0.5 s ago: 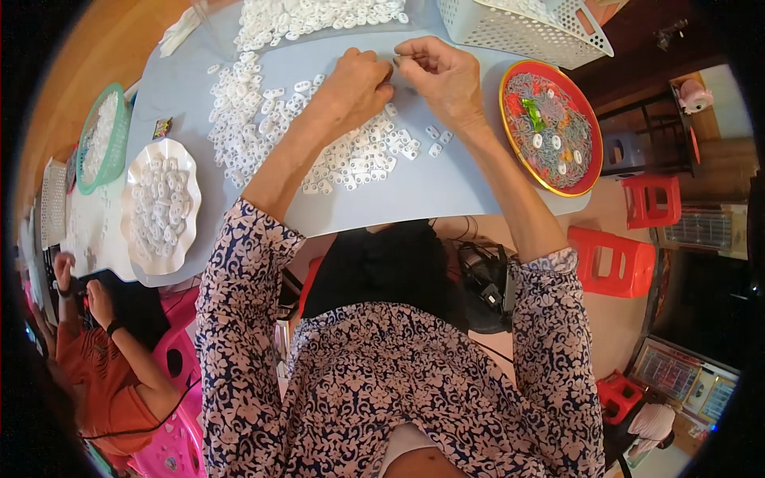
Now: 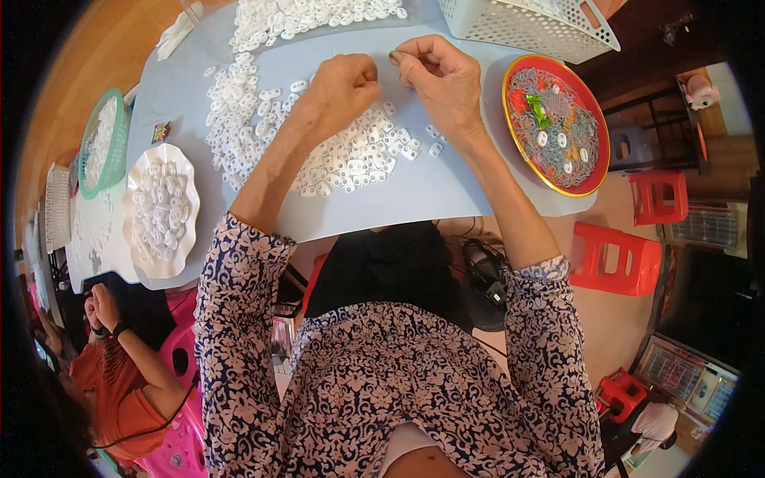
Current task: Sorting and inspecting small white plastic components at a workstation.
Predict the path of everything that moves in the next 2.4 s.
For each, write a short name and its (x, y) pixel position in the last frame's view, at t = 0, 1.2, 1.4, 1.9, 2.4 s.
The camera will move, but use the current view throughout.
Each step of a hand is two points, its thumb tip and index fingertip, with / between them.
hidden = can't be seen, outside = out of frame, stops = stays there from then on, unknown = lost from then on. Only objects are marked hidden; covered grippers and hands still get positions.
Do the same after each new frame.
left hand: (373, 85)/(368, 85) (350, 64)/(364, 72) (359, 72)/(369, 75) (364, 71)/(373, 71) (366, 72)/(374, 73)
right hand: (398, 60)/(397, 57) (373, 71)/(371, 63) (381, 60)/(376, 57) stops

